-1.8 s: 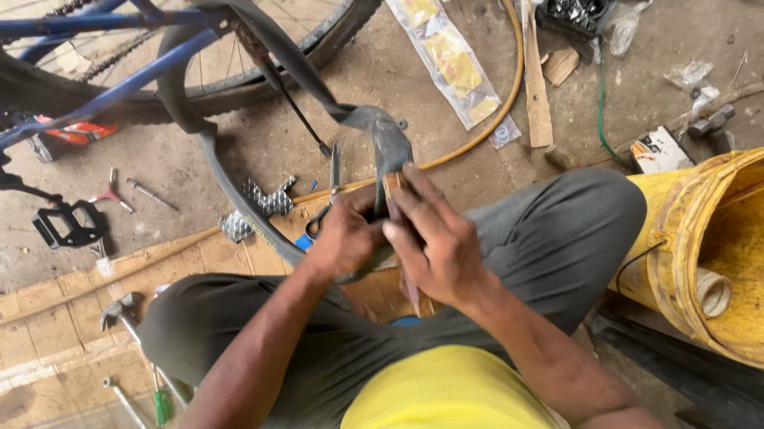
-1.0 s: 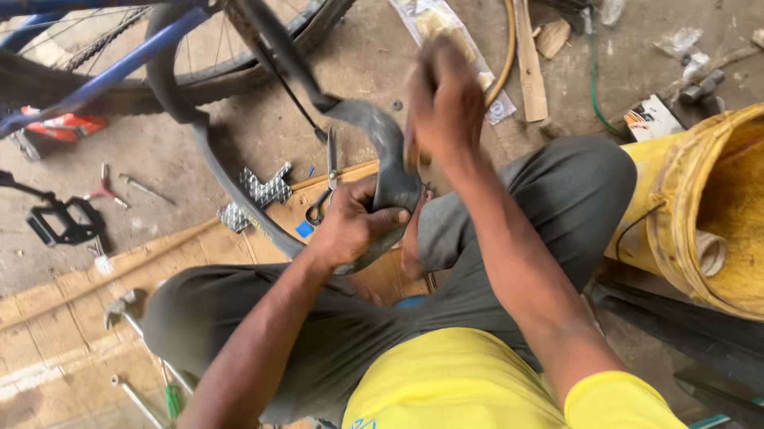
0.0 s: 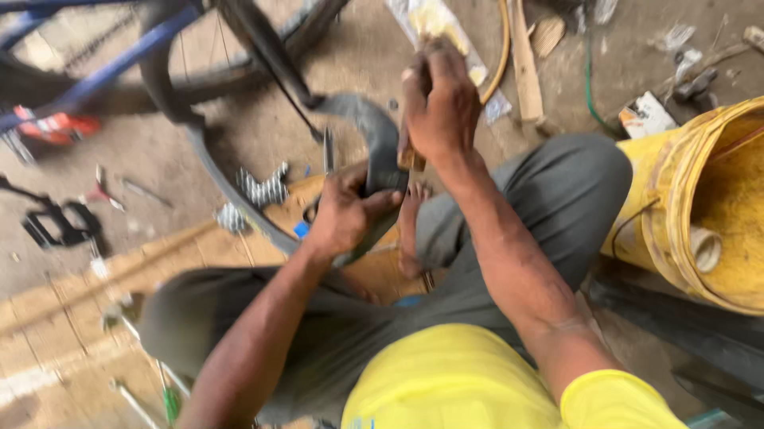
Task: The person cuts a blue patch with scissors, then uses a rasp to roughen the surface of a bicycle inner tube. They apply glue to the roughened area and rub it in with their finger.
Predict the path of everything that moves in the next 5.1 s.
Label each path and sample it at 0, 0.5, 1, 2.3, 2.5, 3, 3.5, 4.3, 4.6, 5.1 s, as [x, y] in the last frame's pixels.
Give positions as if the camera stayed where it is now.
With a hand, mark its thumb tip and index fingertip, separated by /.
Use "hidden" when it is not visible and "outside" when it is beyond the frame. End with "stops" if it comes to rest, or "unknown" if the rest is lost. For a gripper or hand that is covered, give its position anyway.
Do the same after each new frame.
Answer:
black bicycle inner tube: [383, 161] [388, 144] [382, 149] [389, 153] [387, 141] [401, 178] [380, 161] [370, 160] [369, 156] [371, 163]
wooden sandpaper block (rasp): [414, 110] [404, 234] [408, 94] [418, 117] [408, 230] [434, 103] [435, 141] [416, 179] [416, 185] [410, 198]
left hand: [397, 206]/[400, 196] [402, 207]/[403, 192] [395, 205]/[393, 196] [400, 214]/[401, 200] [400, 208]/[406, 187] [406, 225]/[408, 212] [396, 204]/[387, 184] [386, 200]/[380, 179] [377, 200]/[375, 171] [373, 213]/[377, 188]
right hand: [415, 88]/[425, 90] [425, 69]/[432, 74] [405, 77]/[416, 82] [410, 74]/[426, 74] [414, 105]/[424, 90] [430, 87]/[432, 83] [443, 102]/[412, 88] [389, 135]/[377, 150] [385, 130]/[374, 138] [384, 145]/[371, 143]

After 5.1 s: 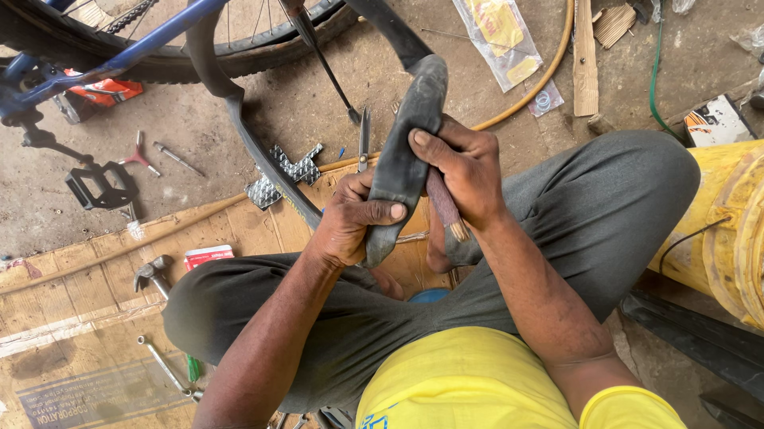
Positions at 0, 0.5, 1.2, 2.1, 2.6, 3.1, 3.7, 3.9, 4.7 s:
black bicycle inner tube: [403, 155] [403, 157] [420, 162] [422, 162] [413, 147] [416, 155] [419, 156] [404, 135] [418, 156]
wooden sandpaper block (rasp): [442, 197] [441, 184] [444, 227] [460, 138] [434, 192] [460, 154] [450, 103] [417, 201] [455, 95]
left hand: [401, 208]/[407, 182] [414, 207]/[415, 187] [426, 211]/[434, 201] [427, 200]/[429, 201] [424, 201]/[426, 202] [418, 192]/[422, 192] [422, 199]/[420, 197] [415, 196]/[415, 194] [420, 202]/[420, 198]
right hand: [420, 137]/[406, 135] [425, 127]/[413, 144] [444, 91]/[460, 84] [459, 97]/[468, 115] [430, 142]/[440, 137] [456, 69]/[469, 71] [448, 79]/[456, 79] [408, 172]/[417, 134] [456, 79]/[468, 85]

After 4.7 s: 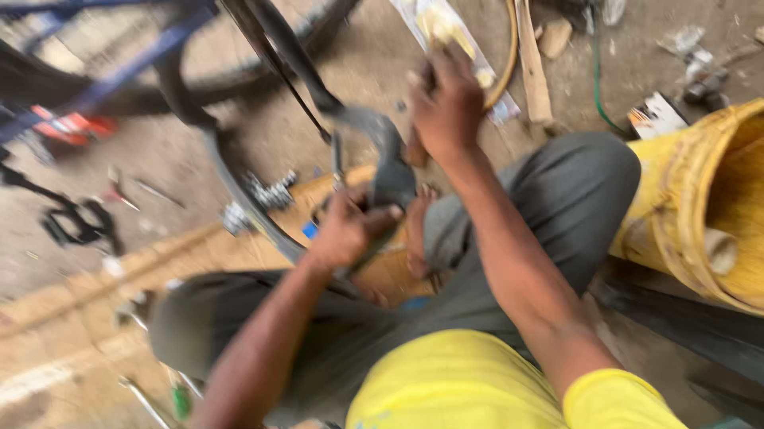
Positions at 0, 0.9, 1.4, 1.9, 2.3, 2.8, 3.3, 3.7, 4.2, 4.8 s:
black bicycle inner tube: [393, 169] [391, 161] [393, 171] [388, 167] [390, 167] [385, 169] [387, 170] [393, 178] [386, 147] [393, 177]
wooden sandpaper block (rasp): [421, 113] [414, 166] [427, 149] [410, 225] [417, 138] [422, 179] [413, 134] [420, 109] [403, 225] [422, 170]
left hand: [397, 211]/[397, 208] [403, 216]/[407, 216] [396, 213]/[403, 197] [394, 224]/[399, 215] [393, 224]/[397, 214] [389, 213]/[396, 199] [394, 230]/[400, 216] stops
right hand: [421, 99]/[432, 104] [406, 129]/[417, 121] [419, 104]/[424, 103] [396, 173]/[411, 177] [411, 106]/[424, 112] [415, 136]/[413, 138] [408, 106]/[418, 108] [422, 66]/[433, 74] [395, 204]/[402, 191] [413, 115]/[424, 116]

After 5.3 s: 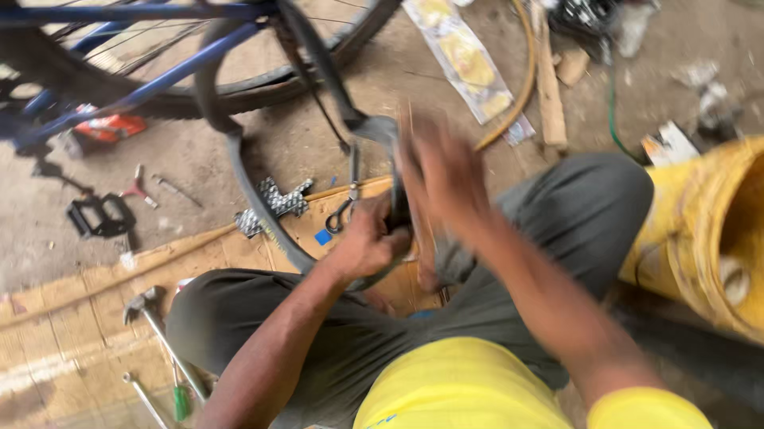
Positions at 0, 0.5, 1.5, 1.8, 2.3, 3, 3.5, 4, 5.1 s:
black bicycle inner tube: [395, 173] [383, 168] [394, 177] [397, 174] [405, 179] [396, 172] [387, 167] [406, 185] [330, 154]
wooden sandpaper block (rasp): [413, 191] [421, 152] [445, 155] [415, 160] [435, 198] [425, 164] [408, 185] [436, 138] [382, 123]
left hand: [409, 228]/[410, 208] [402, 221]/[397, 188] [405, 222]/[401, 216] [410, 227]/[411, 218] [414, 228]/[416, 213] [406, 214]/[405, 198] [407, 221]/[402, 197] [409, 230]/[411, 204] [349, 191]/[332, 150]
right hand: [397, 155]/[413, 145] [403, 154]/[409, 119] [440, 106]/[442, 96] [403, 125]/[419, 118] [429, 110]/[439, 99] [414, 102]/[423, 106] [391, 145]/[402, 135] [429, 103]/[435, 106] [381, 73]/[392, 75]

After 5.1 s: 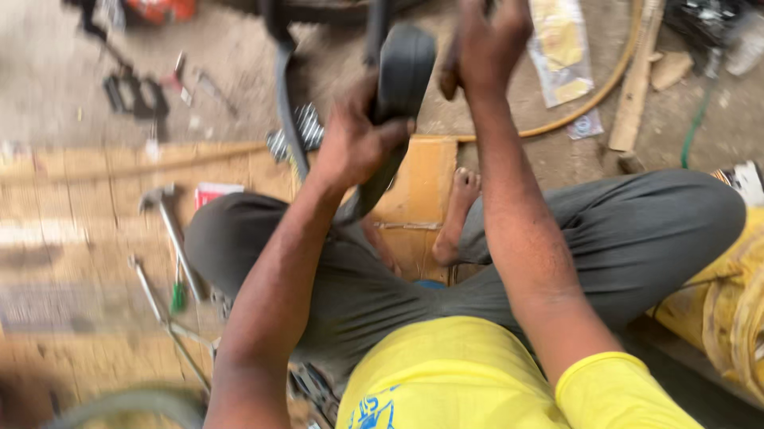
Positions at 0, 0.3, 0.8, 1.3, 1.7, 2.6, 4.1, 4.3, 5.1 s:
black bicycle inner tube: [403, 74] [352, 64] [426, 106] [416, 99] [419, 92] [438, 84] [370, 56] [365, 47] outside
wooden sandpaper block (rasp): [454, 60] [434, 161] hidden hidden hidden hidden [429, 157] stops
left hand: [412, 122]/[406, 71] [377, 108]/[353, 58] [432, 163]/[424, 121] [424, 156]/[416, 109] [429, 142]/[425, 110] [441, 148]/[437, 106] [402, 101]/[379, 63] [396, 91]/[369, 55] outside
right hand: outside/[484, 6] [423, 143]/[436, 129] [353, 180]/[354, 171] [383, 155]/[375, 136] [425, 83]/[423, 64] [453, 128]/[444, 109] [390, 72]/[376, 52] [380, 64]/[370, 51] [359, 133]/[352, 131]

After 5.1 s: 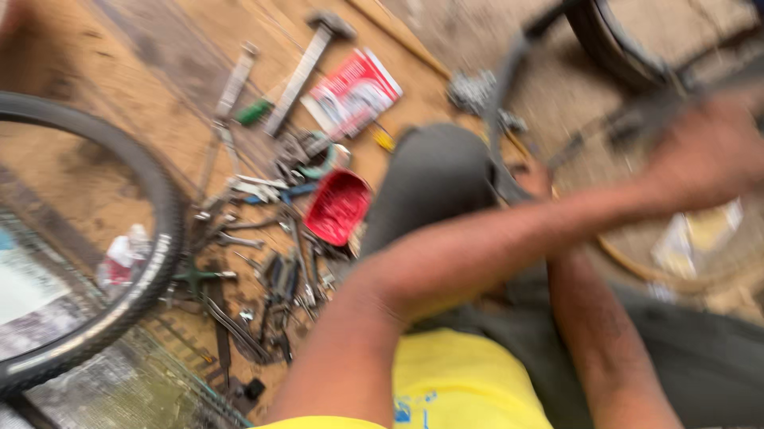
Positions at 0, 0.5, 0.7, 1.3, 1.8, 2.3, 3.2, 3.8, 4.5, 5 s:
black bicycle inner tube: [704, 101] [743, 146] [734, 171] outside [723, 249] [730, 262] [709, 226] [693, 217] [691, 220] [701, 224]
yellow and red glue tube: [384, 139] hidden hidden hidden outside outside outside [756, 316] [732, 307] [720, 306]
left hand: outside/[743, 176] outside outside/[760, 172] outside [705, 290]/[731, 259] [723, 314]/[728, 272] [707, 272]/[718, 235] [699, 264]/[695, 226] [696, 266]/[689, 234] [705, 271]/[698, 236]
right hand: [526, 202]/[522, 194] [490, 193]/[486, 189] [487, 187]/[482, 183] [547, 263]/[544, 258] outside outside outside [744, 356]/outside [721, 318]/[752, 308] [714, 319]/[720, 300]

